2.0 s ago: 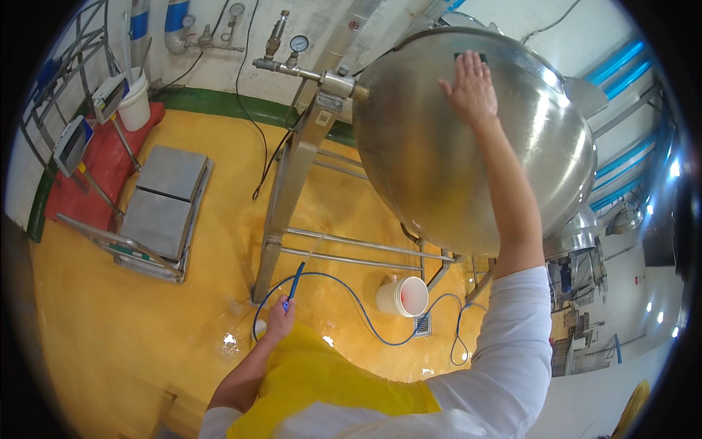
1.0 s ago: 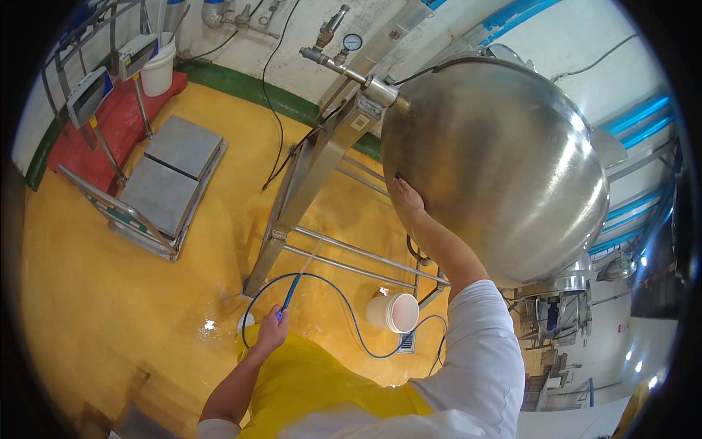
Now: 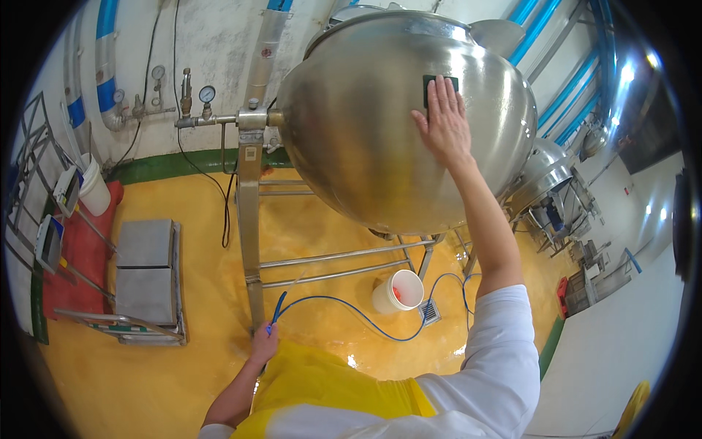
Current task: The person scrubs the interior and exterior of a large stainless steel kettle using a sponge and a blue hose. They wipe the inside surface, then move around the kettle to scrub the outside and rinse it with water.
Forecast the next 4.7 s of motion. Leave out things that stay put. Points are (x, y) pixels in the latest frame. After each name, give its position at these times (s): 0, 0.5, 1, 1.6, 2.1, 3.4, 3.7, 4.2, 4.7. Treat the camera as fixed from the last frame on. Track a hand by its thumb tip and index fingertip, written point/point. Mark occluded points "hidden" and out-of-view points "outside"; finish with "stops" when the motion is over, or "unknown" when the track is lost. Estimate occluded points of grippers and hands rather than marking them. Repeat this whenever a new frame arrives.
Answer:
dark green scouring sponge: (440, 89) (509, 92) (382, 56) (473, 222) hidden (397, 423) (397, 427) (401, 419) (431, 394)
blue water hose: (275, 315) (279, 312) (275, 312) (255, 304) (324, 265) (475, 255) (450, 268) (482, 237) (493, 209)
left hand: (275, 325)/(274, 330) (277, 322)/(277, 329) (273, 323)/(275, 329) (251, 320)/(258, 326) (325, 286)/(329, 291) (467, 272)/(460, 276) (443, 285)/(438, 288) (475, 252)/(471, 257) (488, 225)/(485, 231)
right hand: (408, 118)/(425, 86) (482, 89)/(508, 84) (368, 85)/(380, 53) (468, 221)/(470, 219) (399, 421)/(399, 423) (400, 422)/(400, 421) (400, 425)/(401, 424) (404, 417)/(404, 416) (434, 393)/(434, 393)

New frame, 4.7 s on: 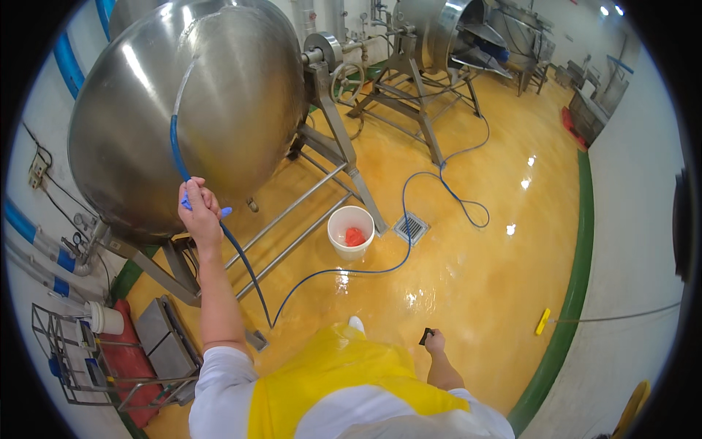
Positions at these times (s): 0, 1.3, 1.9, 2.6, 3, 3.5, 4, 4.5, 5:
dark green scouring sponge: (426, 336) (432, 257) (319, 105) (278, 26) (291, 102) (293, 95) (283, 46) (265, 31) (237, 11)
blue water hose: (180, 162) (306, 190) (327, 295) (332, 283) (334, 282) (337, 291) (328, 291) (333, 298) (357, 292)
left hand: (190, 181)/(203, 183) (313, 197)/(316, 205) (333, 297)/(338, 304) (337, 283)/(343, 290) (339, 284)/(344, 292) (345, 293)/(353, 299) (337, 292)/(345, 297) (341, 296)/(350, 301) (363, 291)/(370, 296)
right hand: (427, 334)/(430, 332) (428, 253)/(431, 251) (315, 105)/(313, 101) (278, 23)/(276, 24) (281, 107)/(293, 97) (292, 78)/(285, 86) (281, 43)/(280, 47) (248, 29)/(243, 18) (240, 40)/(233, 15)

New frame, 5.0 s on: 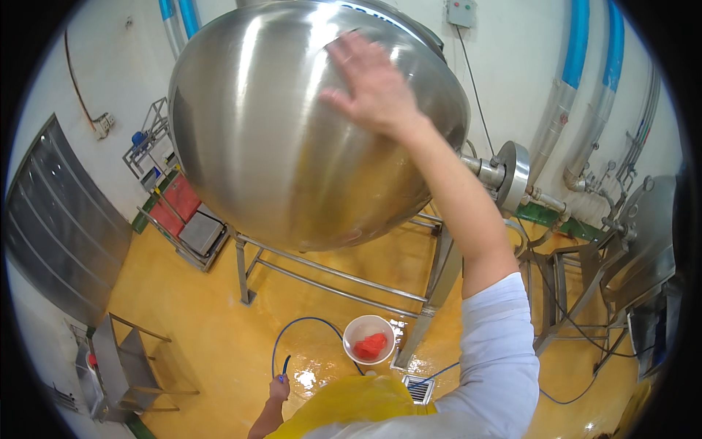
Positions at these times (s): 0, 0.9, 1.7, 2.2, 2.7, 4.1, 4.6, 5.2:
dark green scouring sponge: (344, 40) (309, 6) (194, 91) (290, 28) (388, 74) (452, 157) (270, 122) (288, 17)
blue water hose: (285, 369) (295, 374) (297, 385) (277, 385) (266, 370) (269, 369) (287, 382) (288, 394)
left hand: (285, 374)/(287, 381) (296, 378)/(296, 385) (299, 390)/(302, 396) (278, 389)/(282, 397) (267, 375)/(271, 382) (269, 374)/(270, 380) (288, 386)/(290, 393) (290, 399)/(294, 405)
right hand: (325, 92)/(336, 44) (289, 27)/outside (197, 143)/(193, 100) (280, 60)/(290, 15) (352, 105)/(392, 66) (459, 151)/(457, 155) (261, 178)/(256, 135) (266, 37)/(292, 1)

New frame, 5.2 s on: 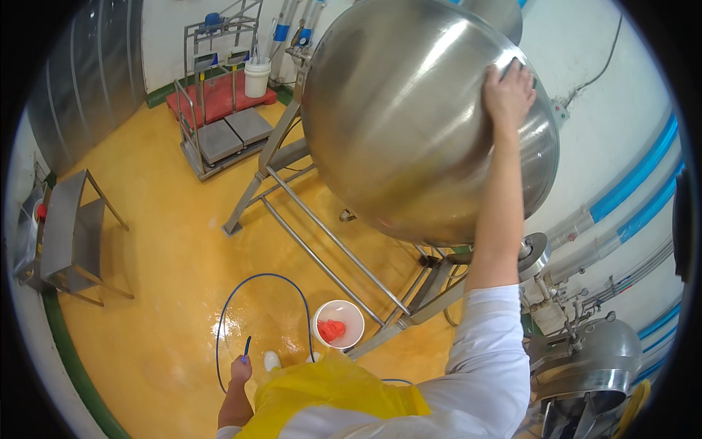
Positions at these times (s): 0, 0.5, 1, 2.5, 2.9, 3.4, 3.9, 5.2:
dark green scouring sponge: (511, 68) (461, 98) (333, 56) (331, 129) (424, 220) (393, 414) (402, 419) (372, 396)
blue water hose: (246, 349) (244, 342) (238, 358) (242, 358) (250, 362) (261, 308) (425, 303) (362, 330)
left hand: (248, 355)/(246, 362) (244, 348)/(244, 355) (240, 364)/(241, 370) (243, 365)/(244, 372) (251, 370)/(253, 376) (268, 325)/(277, 326) (417, 327)/(414, 322) (360, 344)/(358, 350)
right hand: (490, 64)/(518, 60) (440, 121)/(461, 91) (316, 90)/(323, 62) (338, 162)/(325, 142) (429, 241)/(418, 233) (390, 413)/(387, 410) (402, 419)/(402, 415) (375, 395)/(374, 390)

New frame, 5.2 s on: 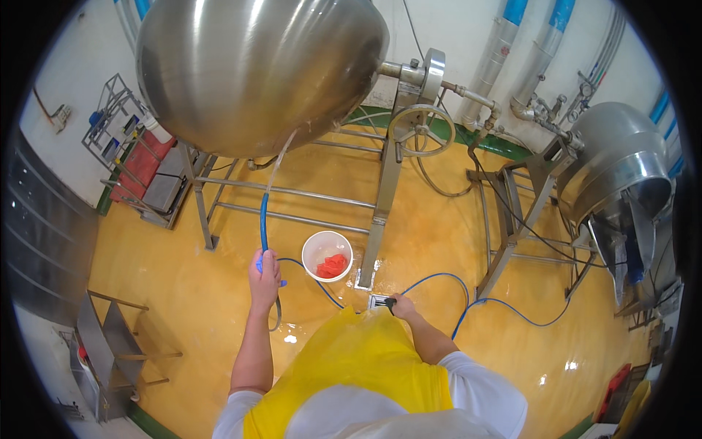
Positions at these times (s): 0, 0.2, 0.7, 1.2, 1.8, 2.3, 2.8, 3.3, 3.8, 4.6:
dark green scouring sponge: (391, 304) (388, 287) (342, 197) (362, 61) (373, 60) (391, 60) (399, 68) (402, 62) (403, 67) (410, 79)
blue water hose: (263, 236) (268, 240) (270, 237) (262, 252) (275, 236) (278, 237) (260, 245) (268, 233) (271, 241) (253, 237)
left hand: (269, 250)/(276, 257) (272, 254)/(280, 260) (276, 250)/(281, 257) (268, 265)/(276, 274) (281, 248)/(288, 255) (285, 244)/(291, 250) (268, 253)/(275, 258) (275, 243)/(282, 248) (280, 249)/(287, 254) (260, 248)/(267, 253)
right hand: (392, 303)/(390, 297) (388, 285)/(390, 279) (342, 197)/(341, 192) (343, 61)/(362, 60) (370, 66)/(378, 57) (389, 77)/(390, 59) (392, 90)/(393, 68) (395, 80)/(397, 56) (398, 83)/(398, 65) (391, 82)/(416, 75)

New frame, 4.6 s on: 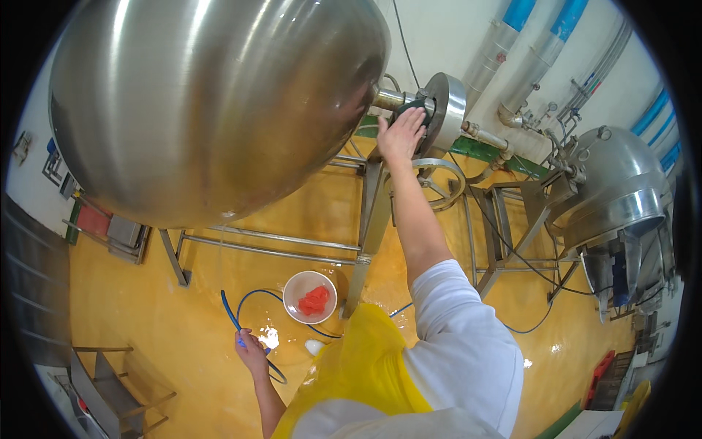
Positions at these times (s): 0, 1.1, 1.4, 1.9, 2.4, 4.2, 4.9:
dark green scouring sponge: (409, 111) (412, 108) (397, 124) (404, 123) (405, 125) (403, 158) (400, 128)
blue water hose: (233, 317) (262, 313) (263, 312) (267, 313) (271, 315) (291, 310) (283, 320)
left hand: (243, 329)/(251, 333) (271, 324)/(279, 328) (269, 327)/(277, 330) (275, 327)/(282, 331) (279, 326)/(286, 330) (298, 324)/(305, 328) (294, 330)/(301, 333)
right hand: (384, 115)/(417, 106) (417, 112)/(413, 109) (406, 135)/(405, 129) (407, 140)/(412, 120) (409, 145)/(414, 120) (403, 168)/(406, 158) (404, 134)/(405, 126)

